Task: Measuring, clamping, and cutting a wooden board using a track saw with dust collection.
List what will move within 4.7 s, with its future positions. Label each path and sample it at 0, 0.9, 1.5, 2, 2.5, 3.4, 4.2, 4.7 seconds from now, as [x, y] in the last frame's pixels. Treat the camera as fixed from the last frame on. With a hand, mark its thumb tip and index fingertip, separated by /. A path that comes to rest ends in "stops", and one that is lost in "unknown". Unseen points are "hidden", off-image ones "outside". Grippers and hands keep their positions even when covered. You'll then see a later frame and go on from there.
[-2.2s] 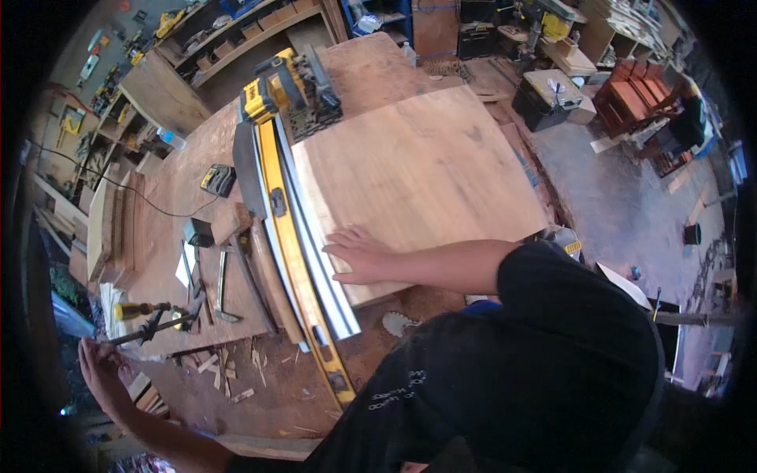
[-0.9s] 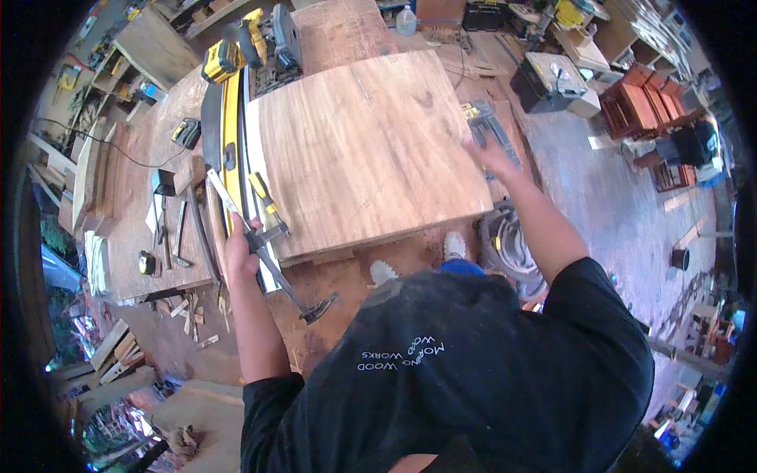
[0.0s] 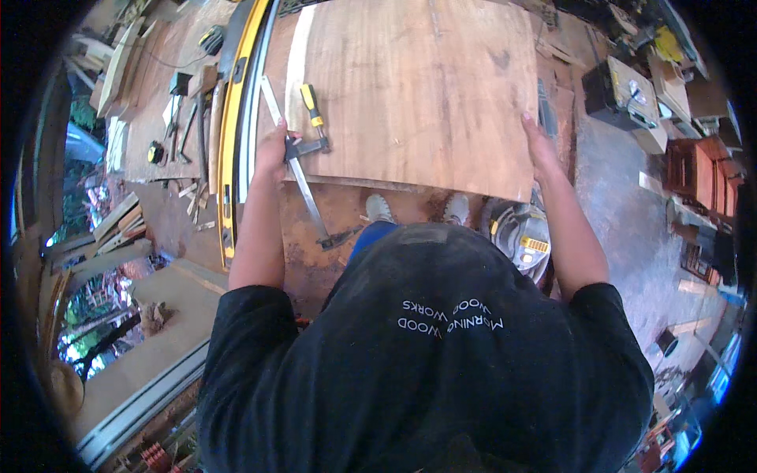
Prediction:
metal F-clamp with yellow handle: [297, 150] [280, 182] [319, 233] [353, 205] [361, 204] [369, 172] [375, 165] [336, 176]
left hand: [283, 119]/[297, 139] [253, 158]/[276, 161] [317, 253]/[304, 232] [341, 194]/[357, 200] [344, 191]/[359, 195] [354, 177]/[361, 172] [350, 179]/[355, 171] [351, 177]/[356, 180]
right hand: [522, 118]/[517, 126] [558, 119]/[555, 117] [322, 208]/[321, 215] [312, 197]/[316, 203] [318, 195]/[327, 198] [299, 175]/[319, 176] [297, 167]/[259, 150] [284, 165]/[282, 140]

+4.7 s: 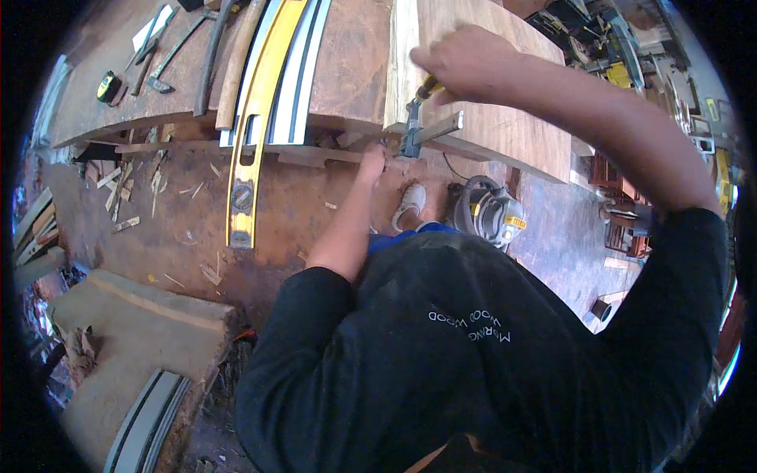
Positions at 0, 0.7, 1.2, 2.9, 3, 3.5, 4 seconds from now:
left hand: [381, 147]/[385, 150] [380, 141]/[385, 140] [380, 143]/[387, 141] [368, 136]/[385, 135] [361, 135]/[384, 136] [358, 132]/[386, 137] [358, 132]/[381, 133]
right hand: [436, 93]/[442, 66] [421, 88]/[446, 85] [416, 91]/[402, 88] [414, 87]/[396, 86] [404, 69]/[392, 74] [411, 99]/[383, 101] [408, 72]/[373, 64]

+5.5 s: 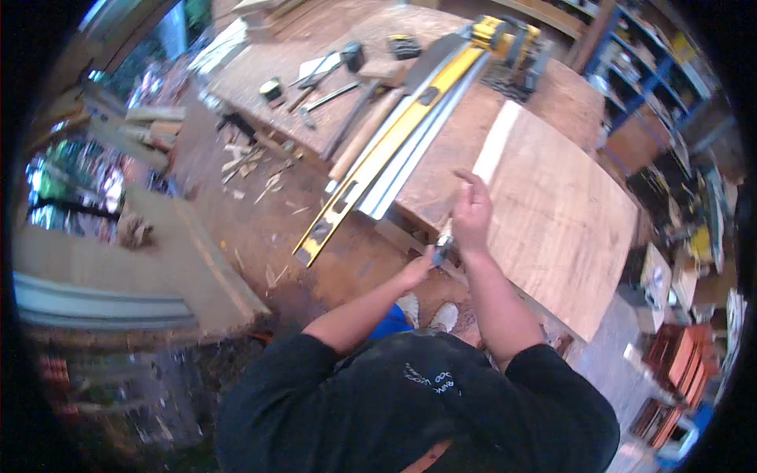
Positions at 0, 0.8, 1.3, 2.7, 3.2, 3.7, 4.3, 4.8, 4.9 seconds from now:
metal F-clamp with yellow handle: [331, 97] [331, 97] [334, 106] [302, 53] [587, 86] [656, 167] [635, 226] [630, 234] [636, 234]
wide wooden board with pale edge: [550, 219] [550, 219] [550, 219] [550, 219] [550, 219] [526, 218] [550, 234] stops
left hand: [430, 246]/[436, 257] [324, 114]/[316, 105] [314, 115]/[307, 116] [284, 102]/[284, 111] [484, 87]/[483, 105] [568, 156]/[555, 169] [560, 224]/[550, 231] [583, 245]/[576, 247] [589, 248]/[582, 249]
right hand: [454, 185]/[446, 177] [480, 201]/[480, 192] [451, 194]/[450, 188] [542, 235]/[543, 225] [590, 203]/[587, 186] [608, 248]/[595, 248] [625, 285]/[622, 288] [643, 278]/[643, 270] [646, 265]/[644, 256]

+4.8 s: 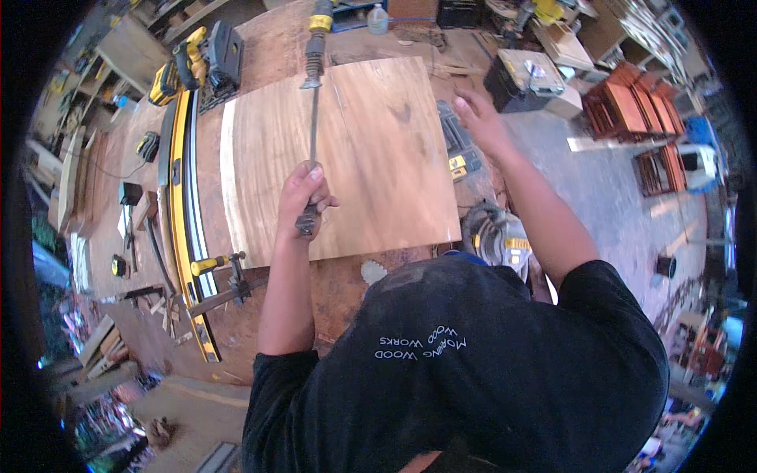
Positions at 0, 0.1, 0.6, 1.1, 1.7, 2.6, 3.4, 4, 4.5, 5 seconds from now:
metal F-clamp with yellow handle: [313, 118] [332, 107] [399, 68] outside [321, 69] [318, 62] [311, 76] [318, 60] stops
left hand: [317, 168]/[320, 174] [337, 157]/[336, 162] [389, 104]/[402, 107] [310, 121]/[305, 122] [304, 82]/[288, 80] [323, 43]/[326, 58] [268, 54]/[271, 53] [347, 61]/[328, 41] [295, 31]/[288, 43] [297, 38]/[282, 33]
right hand: [456, 101]/[458, 92] [447, 86]/[445, 80] [398, 32]/[384, 42] outside/[354, 2] [329, 74]/[324, 77] [329, 71]/[323, 75] [323, 75]/[318, 81] stops

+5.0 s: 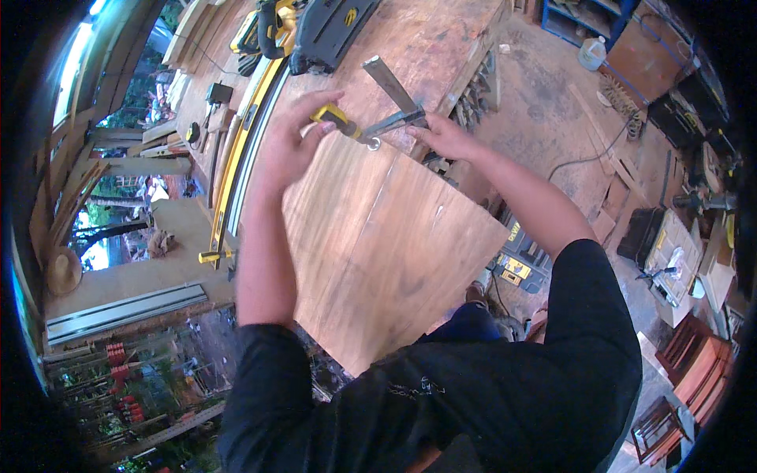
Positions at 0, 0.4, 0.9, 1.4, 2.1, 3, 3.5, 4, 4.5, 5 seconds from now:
left hand: [342, 117]/[333, 91] [335, 120]/[318, 103] [320, 123]/[302, 116] [321, 118]/[311, 105] [316, 109]/[301, 107] [415, 164]/[397, 117] [301, 100]/[302, 95] [317, 93]/[314, 90] [319, 94]/[318, 98] [338, 90]/[335, 101]

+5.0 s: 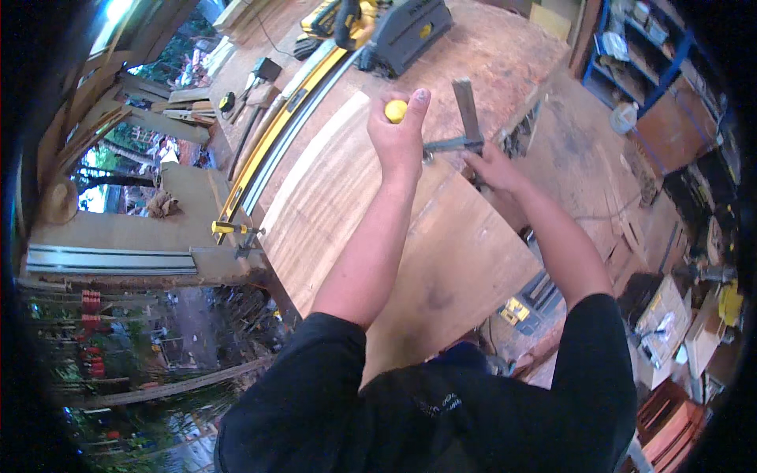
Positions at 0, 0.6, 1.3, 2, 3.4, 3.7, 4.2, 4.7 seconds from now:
metal F-clamp with yellow handle: [454, 144] [458, 142] [469, 140] [466, 136] [511, 128] [414, 136] stops
left hand: [419, 95]/[410, 104] [431, 109]/[419, 110] [435, 98]/[419, 105] [444, 104]/[432, 106] [267, 329]/[250, 300] [210, 217]/[208, 206] [256, 159]/[256, 147] [245, 136]/[248, 129]
right hand: [461, 153]/[459, 148] [463, 154]/[463, 152] [470, 150]/[472, 153] [472, 151]/[477, 150] [501, 126]/[534, 118] [323, 199]/[380, 181] [225, 183]/[243, 159] [263, 141]/[277, 129]

